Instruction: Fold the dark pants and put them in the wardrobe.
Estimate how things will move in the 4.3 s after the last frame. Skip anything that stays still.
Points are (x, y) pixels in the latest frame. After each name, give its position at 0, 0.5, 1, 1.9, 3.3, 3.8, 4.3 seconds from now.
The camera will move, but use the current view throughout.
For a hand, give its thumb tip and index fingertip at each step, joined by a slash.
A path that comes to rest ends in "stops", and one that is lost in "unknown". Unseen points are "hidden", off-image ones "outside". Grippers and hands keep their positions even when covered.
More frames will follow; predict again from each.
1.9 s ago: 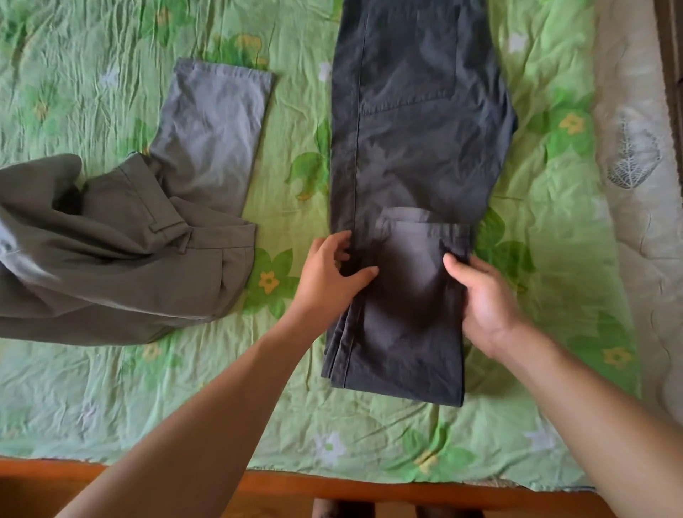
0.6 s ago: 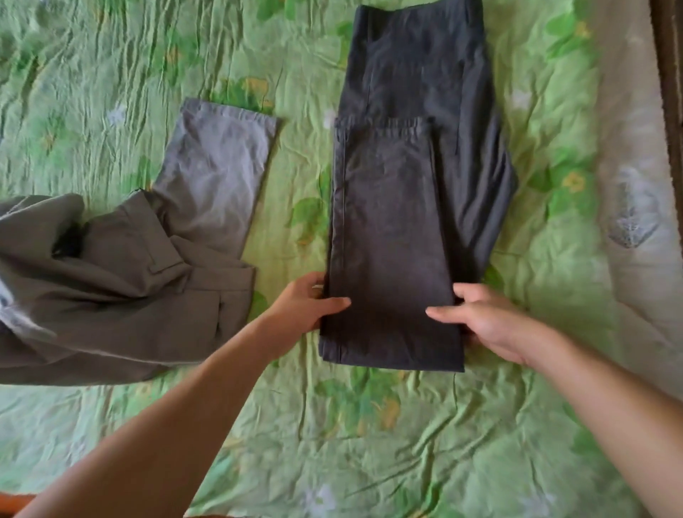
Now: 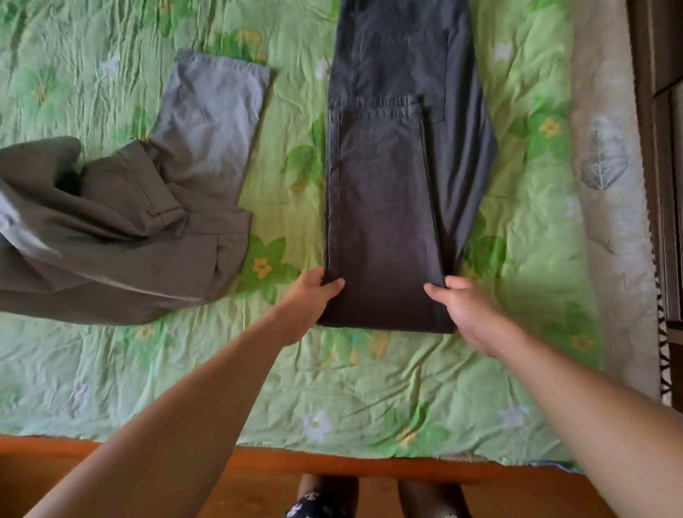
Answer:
dark gray pants: (400, 176) (408, 231) (408, 224) (410, 206) (410, 251) (412, 248) (412, 245)
left hand: (341, 283)/(347, 278) (345, 313)/(346, 308) (349, 181)/(343, 157) (350, 302)/(347, 301) (354, 239)/(355, 219) (403, 282)/(395, 238) (401, 282)/(394, 238)
right hand: (419, 288)/(416, 291) (418, 319)/(434, 306) (433, 183)/(448, 165) (439, 308)/(441, 296) (477, 260)/(466, 245) (506, 283)/(515, 286) (517, 286)/(506, 265)

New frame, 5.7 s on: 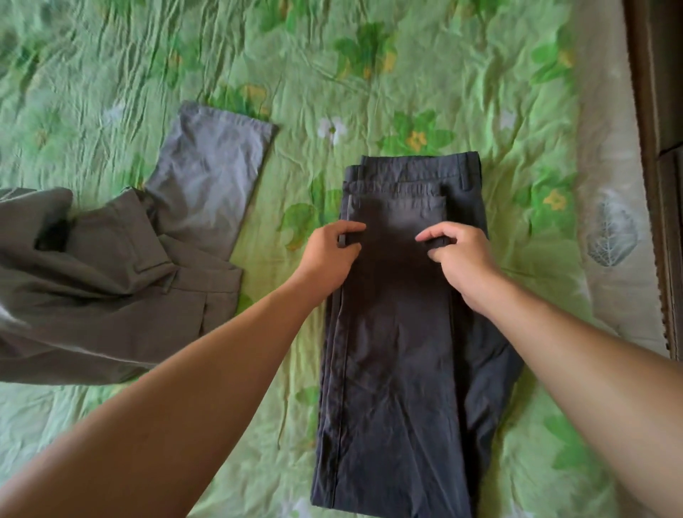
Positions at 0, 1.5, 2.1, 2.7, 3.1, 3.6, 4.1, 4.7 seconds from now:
dark gray pants: (411, 336) (409, 313) (411, 309) (411, 309) (410, 317) (427, 237) (417, 273) (425, 316)
left hand: (355, 247)/(362, 226) (372, 341)/(367, 298) (360, 452)/(345, 392) (302, 415)/(344, 392) (331, 404)/(346, 390) (356, 226)/(363, 225) (348, 301)/(358, 292) (343, 328)/(342, 318)
right hand: (431, 256)/(417, 241) (414, 348)/(423, 300) (414, 452)/(428, 389) (467, 453)/(449, 402) (492, 434)/(443, 391) (485, 236)/(467, 239) (463, 320)/(451, 331) (470, 334)/(480, 332)

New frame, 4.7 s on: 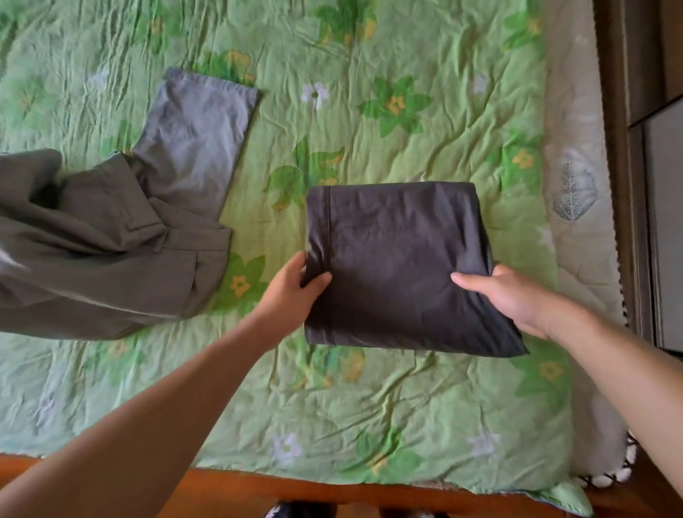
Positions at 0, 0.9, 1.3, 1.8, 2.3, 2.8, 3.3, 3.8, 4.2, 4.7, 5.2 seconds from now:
dark gray pants: (403, 267) (396, 276) (396, 280) (416, 226) (391, 267) (390, 258) (390, 258) (389, 262) (405, 268) outside hidden
left hand: (328, 278)/(327, 269) (370, 248)/(370, 204) (359, 232)/(358, 187) (346, 178)/(351, 158) (337, 363)/(340, 329) (363, 251)/(350, 213) (355, 293)/(339, 256) (344, 267)/(338, 238) (348, 288)/(353, 225) unknown
right hand: (443, 276)/(454, 280) (408, 239)/(411, 209) (419, 232)/(425, 193) (473, 163)/(465, 151) (412, 358)/(424, 323) (388, 254)/(404, 214) (401, 302)/(425, 264) (421, 268)/(427, 248) (449, 285)/(444, 236) unknown

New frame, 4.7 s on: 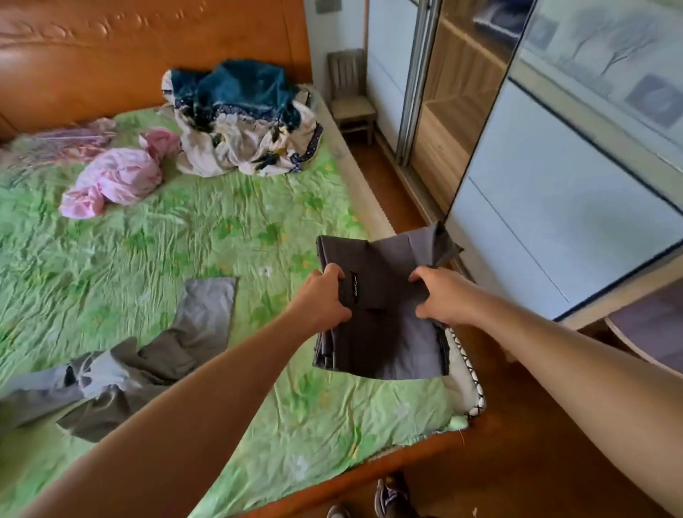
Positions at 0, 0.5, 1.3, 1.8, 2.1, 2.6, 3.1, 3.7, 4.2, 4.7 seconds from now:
dark gray pants: (382, 304) (550, 317) (620, 215) (529, 111) (498, 58) (459, 16) outside outside outside outside
left hand: (346, 312)/(342, 275) (503, 308)/(495, 264) (587, 210)/(559, 193) (506, 98)/(491, 93) (474, 45)/(461, 43) (437, 2)/outside outside outside outside outside
right hand: (417, 310)/(409, 278) (641, 330)/(611, 274) outside/(673, 169) (581, 85)/(563, 75) (536, 29)/(525, 26) outside outside outside outside outside

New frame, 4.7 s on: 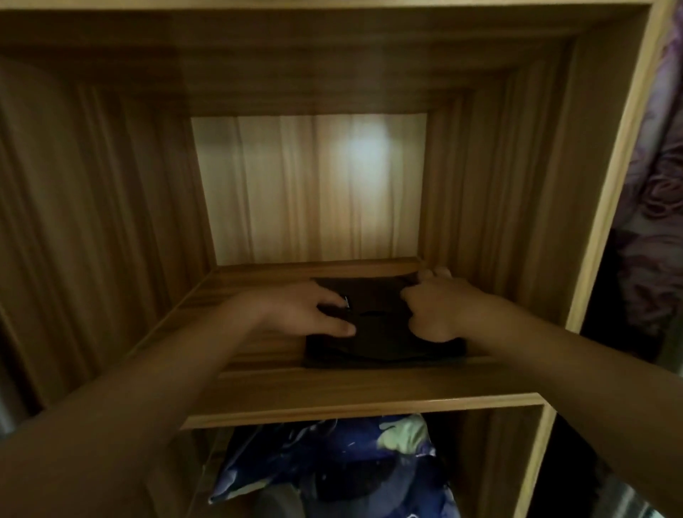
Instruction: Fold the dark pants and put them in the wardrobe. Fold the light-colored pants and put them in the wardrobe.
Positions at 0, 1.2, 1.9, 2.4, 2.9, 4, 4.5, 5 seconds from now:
dark gray pants: (382, 320) (384, 275) (379, 272) (379, 272) (379, 272) hidden hidden hidden
left hand: (354, 329)/(348, 302) (361, 298)/(361, 274) unknown
right hand: (412, 319)/(405, 305) (402, 295)/(395, 279) unknown

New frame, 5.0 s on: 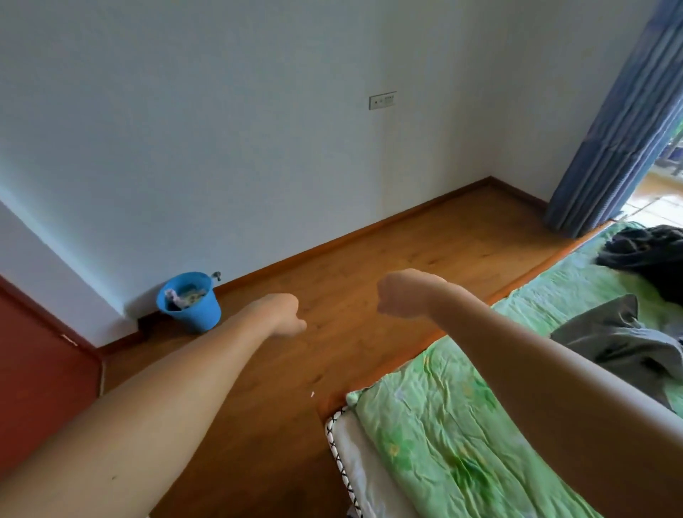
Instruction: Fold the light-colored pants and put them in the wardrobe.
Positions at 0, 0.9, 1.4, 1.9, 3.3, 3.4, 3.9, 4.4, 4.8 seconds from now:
light gray pants: (624, 347) (624, 347) (624, 347) (624, 347) (620, 368) (616, 370) (595, 373) (620, 351) outside
left hand: (302, 319)/(294, 309) (323, 218)/(326, 215) (373, 200)/(376, 199) (489, 211)/(489, 210) (578, 339)/(585, 352) (573, 340)/(582, 354) (627, 375)/(632, 397) (673, 342)/(680, 355) outside
right hand: (380, 303)/(386, 305) (367, 222)/(372, 229) (405, 221)/(410, 228) (514, 236)/(517, 245) (561, 373)/(575, 400) (575, 387)/(583, 421) (577, 395)/(578, 408) (608, 380)/(601, 385) outside

